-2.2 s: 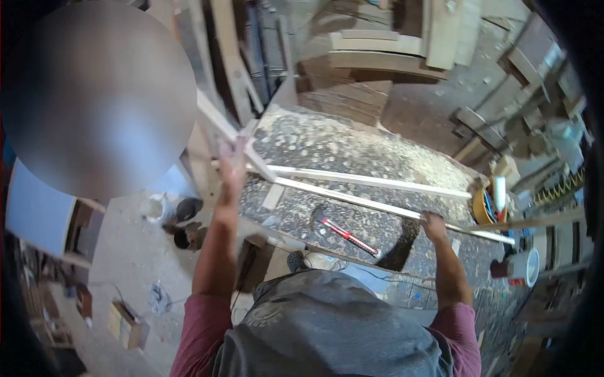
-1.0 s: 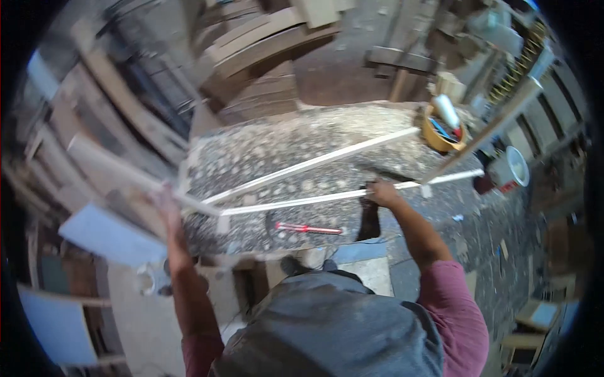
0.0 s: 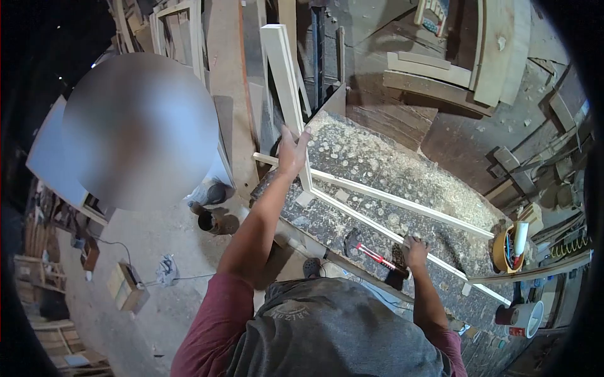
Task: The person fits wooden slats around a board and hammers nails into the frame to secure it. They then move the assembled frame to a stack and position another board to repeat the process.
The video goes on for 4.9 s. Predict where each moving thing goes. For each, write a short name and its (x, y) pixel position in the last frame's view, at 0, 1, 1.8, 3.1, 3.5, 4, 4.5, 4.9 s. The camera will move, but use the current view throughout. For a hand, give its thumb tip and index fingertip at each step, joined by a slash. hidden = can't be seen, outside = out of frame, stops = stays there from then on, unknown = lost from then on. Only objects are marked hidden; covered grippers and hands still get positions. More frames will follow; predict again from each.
wooden slat frame with upright ends: (301, 151) (311, 139) (302, 133) (305, 132) (307, 133) (305, 134) (306, 134) (304, 130)
thin white-faced board: (217, 172) (217, 172) (169, 121) (171, 154) (171, 157) (166, 161) (179, 163) (172, 157)
left hand: (309, 129)/(283, 123) (302, 170)/(299, 164) (196, 103)/(190, 91) (152, 127)/(148, 128) (149, 139)/(138, 135) (135, 135)/(128, 131) (133, 137)/(144, 137) (175, 161)/(172, 153)
right hand: (402, 248)/(407, 237) (292, 162)/(299, 146) (294, 137)/(298, 140) (300, 133)/(306, 134) (303, 134)/(309, 132) (301, 135)/(306, 138) (303, 133)/(308, 135) (298, 132)/(304, 131)

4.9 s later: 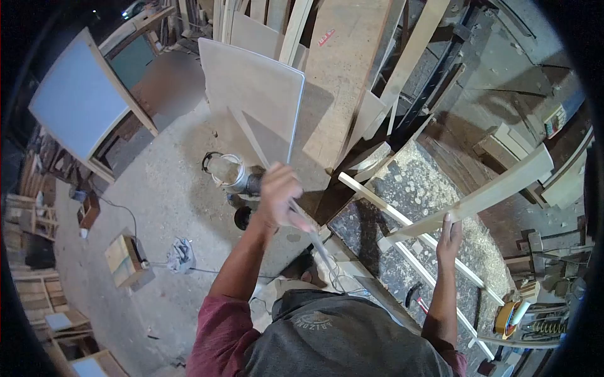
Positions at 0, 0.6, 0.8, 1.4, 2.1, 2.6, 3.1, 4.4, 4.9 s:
wooden slat frame with upright ends: (453, 214) (448, 224) (446, 227) (463, 223) (472, 245) (448, 254) (472, 246) (440, 303) (457, 288)
thin white-faced board: (286, 200) (323, 243) (325, 247) (356, 269) (321, 244) (293, 225) (300, 217) hidden outside
left hand: (313, 230)/(292, 196) (381, 317)/(378, 311) (383, 311)/(383, 307) (476, 252)/(479, 206) (538, 213)/(533, 200) (536, 224)/(535, 196) (536, 229)/(527, 219) (513, 259)/(498, 254) (526, 235)/(512, 234)
right hand: (449, 216)/(448, 210) (441, 230)/(443, 218) (440, 233)/(442, 221) (434, 238)/(438, 231) (355, 283)/(360, 275) (333, 251)/(334, 237) (328, 252)/(332, 240) unknown

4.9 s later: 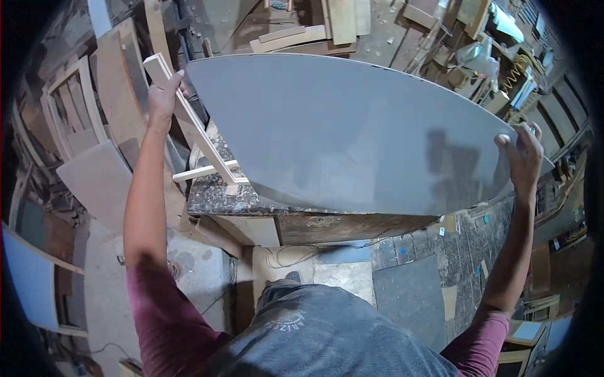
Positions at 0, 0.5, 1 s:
thin white-faced board: (349, 137) (350, 107) (481, 113)
left hand: (181, 71)/(180, 81) (180, 74)/(180, 83) (168, 71)/(151, 80)
right hand: (500, 139)/(512, 130) (460, 103)/(472, 94) (447, 105)/(466, 83)

